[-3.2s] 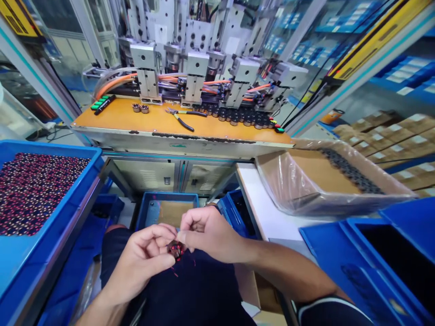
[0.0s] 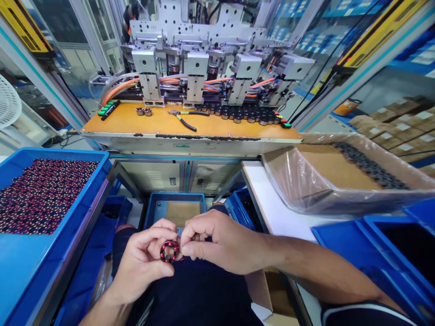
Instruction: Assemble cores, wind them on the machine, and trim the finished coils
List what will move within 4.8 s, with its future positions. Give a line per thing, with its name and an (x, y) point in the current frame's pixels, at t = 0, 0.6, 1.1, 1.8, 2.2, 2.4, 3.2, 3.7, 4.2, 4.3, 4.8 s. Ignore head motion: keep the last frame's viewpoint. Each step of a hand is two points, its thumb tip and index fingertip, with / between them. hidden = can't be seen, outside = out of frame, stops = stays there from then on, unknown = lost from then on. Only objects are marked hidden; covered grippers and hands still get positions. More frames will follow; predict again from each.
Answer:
red-wire wound stator coil: (170, 251) (167, 256) (168, 255) (176, 240) (178, 239) (180, 246) (180, 235) (180, 237) (180, 237) (180, 236) (177, 235)
left hand: (175, 272)/(175, 238) (163, 278)/(177, 250) (163, 274)/(180, 249) (176, 248)/(179, 237) (175, 262)/(166, 252) (164, 260)/(170, 235) (182, 247)/(174, 230) (178, 246)/(177, 233) (177, 247)/(177, 234) (178, 247)/(177, 235) (177, 244)/(173, 231)
right hand: (181, 252)/(183, 262) (191, 245)/(184, 239) (186, 258)/(181, 259) (189, 241)/(187, 247) (192, 229)/(190, 239) (195, 243)/(190, 250) (188, 224)/(191, 240) (186, 224)/(188, 239) stops

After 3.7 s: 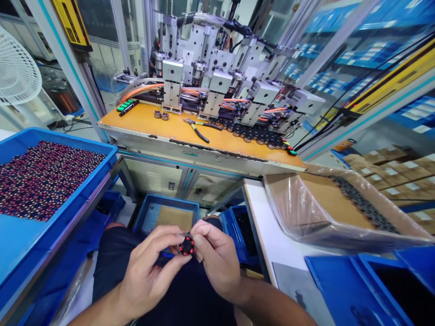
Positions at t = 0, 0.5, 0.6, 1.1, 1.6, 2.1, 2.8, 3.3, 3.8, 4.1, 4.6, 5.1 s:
red-wire wound stator coil: (186, 245) (186, 245) (186, 245) (183, 242) (190, 250) (192, 233) (183, 240) (182, 239) (187, 234) (185, 232) (194, 228) (190, 240)
left hand: (183, 254)/(187, 241) (181, 255)/(186, 242) (182, 255)/(186, 243) (181, 252)/(182, 238) (178, 238)/(195, 242) (185, 251)/(184, 234) (183, 263)/(177, 242) (181, 246)/(189, 241) (185, 242)/(178, 229) (181, 242)/(176, 230) (169, 212)/(171, 210) (190, 254)/(189, 231)
right hand: (193, 232)/(192, 248) (193, 231)/(193, 247) (194, 231)/(192, 247) (191, 232)/(191, 247) (204, 250)/(197, 257) (208, 232)/(203, 239) (204, 236)/(198, 245) (199, 237)/(196, 247) (202, 229)/(203, 242) (194, 238)/(198, 241) (192, 241)/(192, 227) (201, 248)/(195, 243)

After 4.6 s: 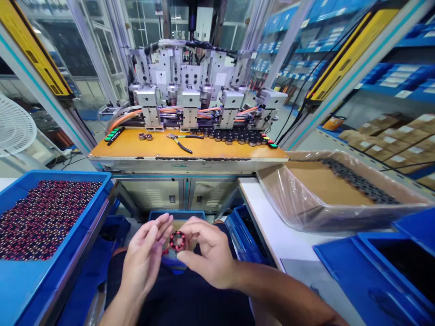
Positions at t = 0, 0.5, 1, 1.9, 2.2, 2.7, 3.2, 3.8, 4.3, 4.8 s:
red-wire wound stator coil: (178, 241) (178, 254) (173, 251) (174, 260) (167, 254) (142, 239) (121, 238) (136, 232) (142, 239) (143, 238)
green-and-black cutting pliers: (180, 140) (180, 140) (180, 140) (180, 140) (180, 140) (180, 140) (181, 147) (183, 258) (173, 260) (176, 254)
left hand: (157, 230)/(161, 227) (180, 267)/(174, 245) (172, 261)/(174, 246) (172, 271)/(177, 267) (164, 267)/(172, 263) (141, 250)/(145, 246) (121, 248)/(121, 243) (137, 244)/(137, 239) (141, 250)/(143, 244) (144, 250)/(145, 243)
right hand: (177, 254)/(177, 240) (189, 260)/(183, 256) (181, 262)/(179, 264) (185, 254)/(183, 254) (185, 266)/(187, 273) (169, 148)/(172, 135) (174, 157)/(178, 146) (196, 286)/(175, 243) (192, 294)/(161, 250) (186, 283)/(170, 273)

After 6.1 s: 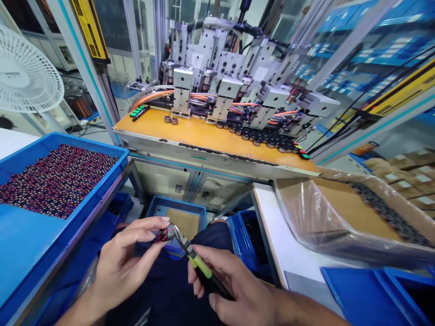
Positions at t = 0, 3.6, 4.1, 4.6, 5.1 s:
green-and-black cutting pliers: (196, 259) (200, 127) stops
copper-wire wound stator coil: (167, 119) (166, 113) (167, 123) (143, 157) (175, 231)
left hand: (157, 244)/(155, 238) (174, 114)/(172, 111) (171, 120)/(167, 117) (151, 162)/(135, 138) (168, 235)/(154, 198)

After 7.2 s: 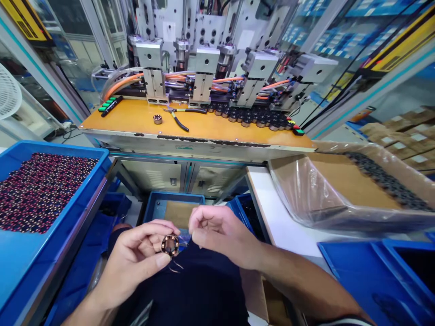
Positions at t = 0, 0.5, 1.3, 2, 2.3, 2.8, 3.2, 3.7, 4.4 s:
copper-wire wound stator coil: (171, 245) (176, 258) (173, 260) (175, 266) (172, 262) (172, 265) (165, 276) (163, 281) (173, 261)
left hand: (170, 256)/(172, 235) (174, 272)/(180, 245) (171, 272)/(173, 246) (169, 285)/(175, 254) (169, 280)/(174, 252) (172, 287)/(178, 253) (162, 302)/(174, 262) (160, 304)/(173, 267) (175, 272)/(179, 257)
right hand: (182, 241)/(193, 240) (192, 243)/(199, 234) (181, 235)/(191, 243) (184, 253)/(185, 270) (186, 253)/(186, 267) (184, 258)/(187, 273) (193, 274)/(186, 258) (179, 291)/(175, 283) (191, 266)/(186, 272)

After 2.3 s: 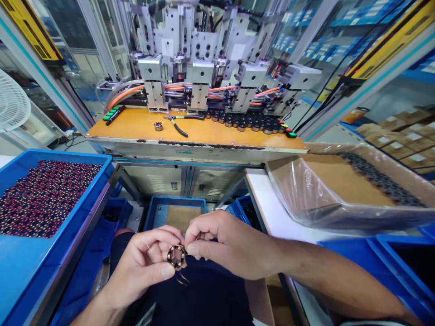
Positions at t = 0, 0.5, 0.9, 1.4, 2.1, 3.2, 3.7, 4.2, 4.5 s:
copper-wire wound stator coil: (176, 256) (176, 258) (170, 267) (169, 271) (177, 255) (178, 266) (148, 273) (154, 249) (155, 271)
left hand: (174, 272)/(178, 247) (177, 278)/(181, 247) (168, 289)/(178, 255) (166, 291)/(177, 260) (179, 266)/(182, 251) (170, 273)/(184, 258) (124, 318)/(132, 265) (152, 284)/(148, 255) (131, 272)/(161, 254)
right hand: (188, 248)/(189, 260) (187, 252)/(190, 266) (195, 265)/(188, 251) (183, 278)/(179, 272) (193, 257)/(189, 264) (187, 262)/(187, 272) unknown

